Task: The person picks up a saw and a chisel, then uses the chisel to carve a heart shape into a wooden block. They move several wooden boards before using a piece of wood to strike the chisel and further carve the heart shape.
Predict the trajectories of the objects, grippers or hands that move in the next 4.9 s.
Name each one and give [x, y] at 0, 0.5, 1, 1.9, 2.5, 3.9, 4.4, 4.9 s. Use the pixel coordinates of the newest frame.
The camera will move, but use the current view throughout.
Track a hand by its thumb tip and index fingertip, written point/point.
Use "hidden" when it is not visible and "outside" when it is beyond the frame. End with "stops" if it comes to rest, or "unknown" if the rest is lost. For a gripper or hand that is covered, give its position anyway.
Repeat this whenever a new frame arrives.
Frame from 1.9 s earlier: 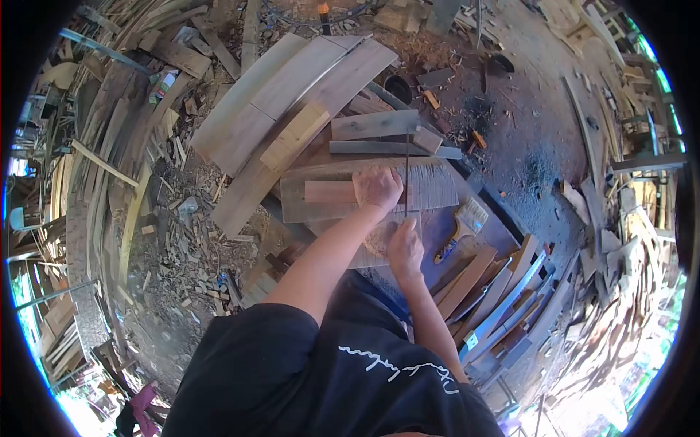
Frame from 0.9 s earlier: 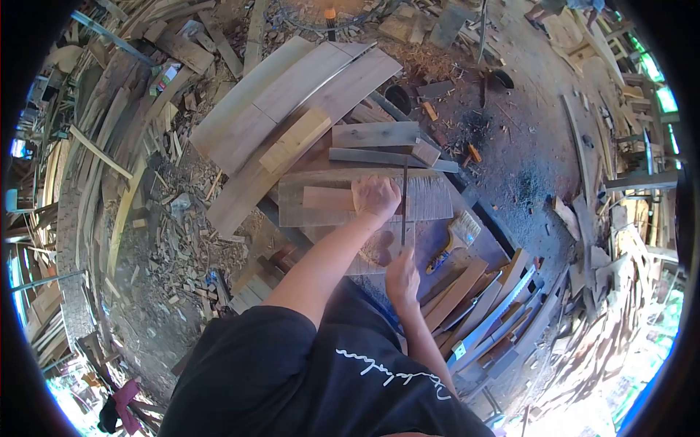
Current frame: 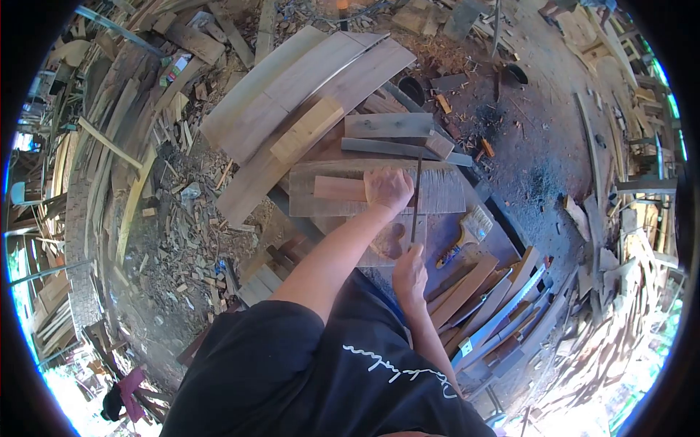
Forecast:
thin narrow-bladed hand saw: [417, 211] [417, 195] [417, 173] [415, 177] [416, 179] [451, 254] [437, 248] [409, 224]
reddish rectangular wooden block: [360, 190] [360, 192] [359, 191] [358, 190] [357, 190] [367, 191] [365, 186] [370, 206]
left hand: [405, 174]/[397, 182] [405, 173]/[396, 180] [404, 174]/[396, 180] [401, 172]/[392, 178] [402, 171]/[391, 179] [413, 182]/[402, 181] [388, 190]/[388, 172] [405, 206]/[398, 186]
right hand: [406, 251]/[411, 252] [406, 237]/[412, 236] [407, 219]/[416, 219] [410, 214]/[415, 212] [406, 225]/[414, 222] [435, 293]/[438, 296] [426, 285]/[429, 288] [405, 261]/[411, 262]

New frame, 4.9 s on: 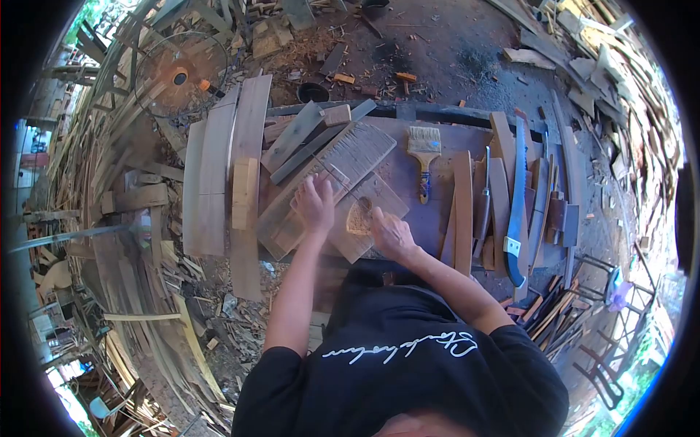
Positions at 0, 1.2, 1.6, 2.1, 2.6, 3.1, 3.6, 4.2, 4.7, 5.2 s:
thin narrow-bladed hand saw: [350, 193] [348, 193] [348, 194] [333, 182] [323, 168] [331, 175] [330, 172] [320, 167] [316, 165] [333, 169]
left hand: [333, 184]/[316, 175] [312, 169]/[312, 169] [313, 170]/[311, 169] [314, 171]/[312, 169] [312, 168]/[313, 172] [303, 162]/[306, 170] [305, 163]/[307, 170] [305, 162]/[306, 171] [301, 164]/[303, 173] [296, 163]/[300, 171]
right hand: [374, 224]/[379, 219] [375, 219]/[376, 212] [374, 220]/[374, 213] [364, 213]/[366, 207] [351, 200]/[351, 192] [365, 204]/[364, 195] [373, 200]/[373, 193] [355, 187]/[356, 182] [351, 187]/[351, 181] [364, 186]/[362, 181]

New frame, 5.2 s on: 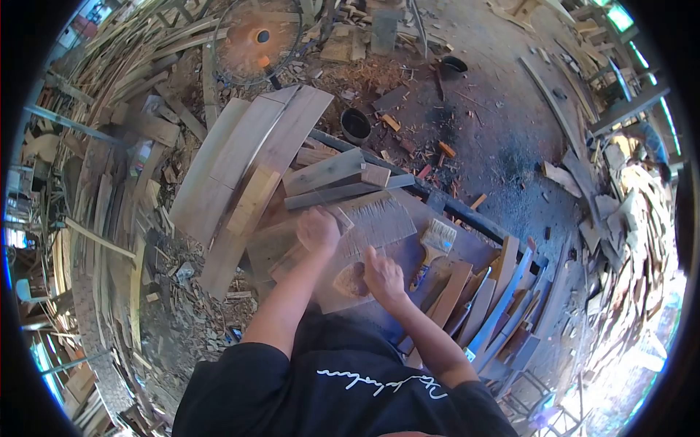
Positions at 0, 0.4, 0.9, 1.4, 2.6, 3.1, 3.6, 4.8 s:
thin narrow-bladed hand saw: [351, 234] [329, 213] [356, 249] [349, 237] [354, 243] [344, 226] [405, 315] [495, 336]
left hand: [319, 207]/[318, 214] [321, 208]/[321, 216] [332, 220]/[331, 227] [333, 221]/[330, 228] [333, 222]/[330, 229] [333, 220]/[331, 226] [332, 216]/[330, 223] [355, 249]/[338, 225]
right hand: [371, 264]/[372, 259] [353, 239]/[354, 235] [370, 289]/[375, 284] [367, 279]/[369, 273] [362, 286]/[367, 279] [357, 260]/[360, 255] [412, 346]/[416, 346] [483, 350]/[489, 349]

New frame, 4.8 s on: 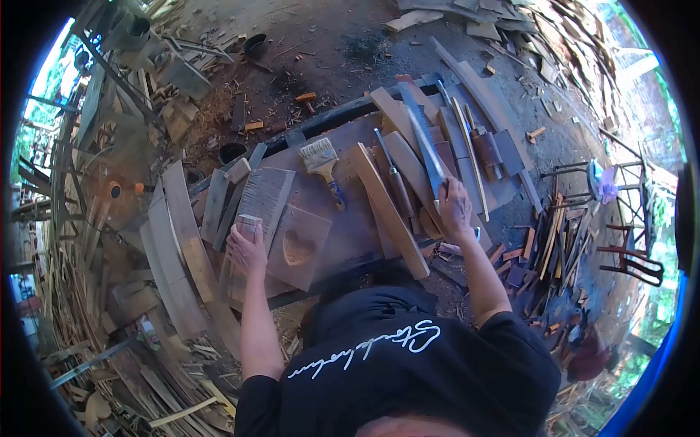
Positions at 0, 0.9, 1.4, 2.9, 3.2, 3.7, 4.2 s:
thin narrow-bladed hand saw: [437, 166] [442, 150] hidden hidden hidden hidden hidden
reddish rectangular wooden block: [243, 257] [244, 259] [243, 258] [194, 268] stops
long flat wooden stick: [388, 212] [388, 212] [385, 206] [391, 201] [392, 201] [387, 192] [386, 179]
left hand: [258, 227]/[233, 225] [263, 266]/[235, 257] [254, 261]/[225, 254] [199, 269]/[179, 272] [197, 268]/[180, 269] [194, 273]/[181, 271] [220, 275]/[194, 278]
right hand: [441, 187]/[447, 180] [446, 173]/[447, 176] [387, 233]/[388, 217] [383, 225]/[398, 202] [384, 225]/[397, 202] [385, 224]/[396, 203] [388, 218]/[401, 196]

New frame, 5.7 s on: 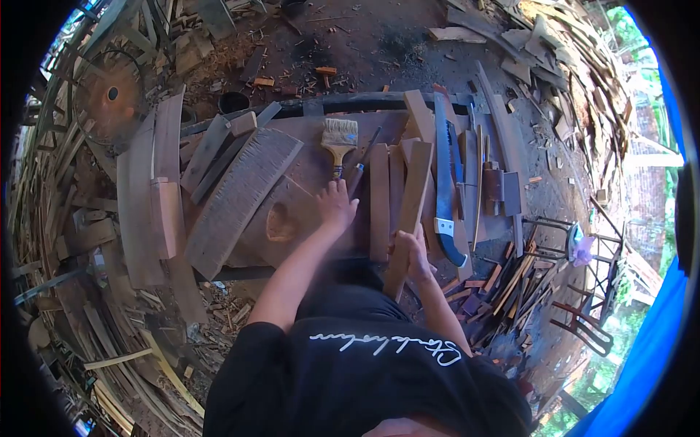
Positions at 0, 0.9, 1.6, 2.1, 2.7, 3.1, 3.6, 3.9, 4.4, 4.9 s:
wooden-handled chisel: [358, 173] [280, 218] [311, 248] [297, 271] [248, 323] [304, 316] [311, 262] [310, 256] stops
long flat wooden stick: [409, 219] [403, 200] [375, 213] [380, 223] [390, 228] [391, 227] [393, 245] [389, 280] [385, 285] [372, 281]
left hand: [354, 201]/[341, 179] [301, 213]/[286, 205] [344, 248]/[334, 237] [316, 272]/[305, 268] [262, 318]/[255, 320] [319, 322]/[319, 319] [338, 271]/[334, 265] [338, 264]/[332, 259] [341, 268]/[336, 260] [342, 266]/[338, 262]
right hand: [404, 233]/[403, 228] [398, 211]/[402, 198] [376, 220]/[377, 209] [376, 224]/[378, 219] [383, 224]/[388, 221] [386, 223]/[391, 223] [385, 247]/[396, 238] [369, 289]/[382, 283] [364, 296]/[376, 289] [363, 296]/[374, 286]

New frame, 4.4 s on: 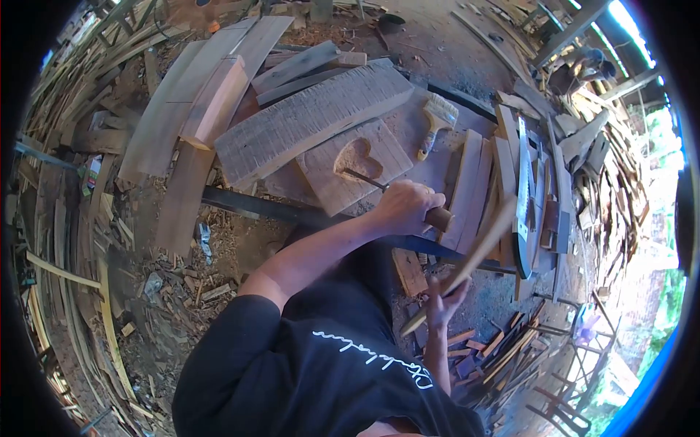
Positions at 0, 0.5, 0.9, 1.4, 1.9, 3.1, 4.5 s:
wooden-handled chisel: [399, 197] [399, 198] [402, 195] [396, 201] [396, 201] [388, 200] [361, 217]
long flat wooden stick: [465, 268] [446, 263] [474, 278] [466, 277] [444, 265] [458, 274] [401, 276]
left hand: [432, 222]/[433, 206] [430, 223]/[431, 212] [431, 220]/[432, 209] [422, 228]/[423, 213] [423, 226]/[423, 215] [417, 231]/[418, 219] [383, 246]/[383, 239]
right hand: [433, 279]/[450, 273] [428, 281]/[444, 273] [444, 284]/[463, 277] [429, 284]/[449, 278] [424, 279]/[438, 270] [430, 287]/[447, 278] [391, 301]/[410, 284]

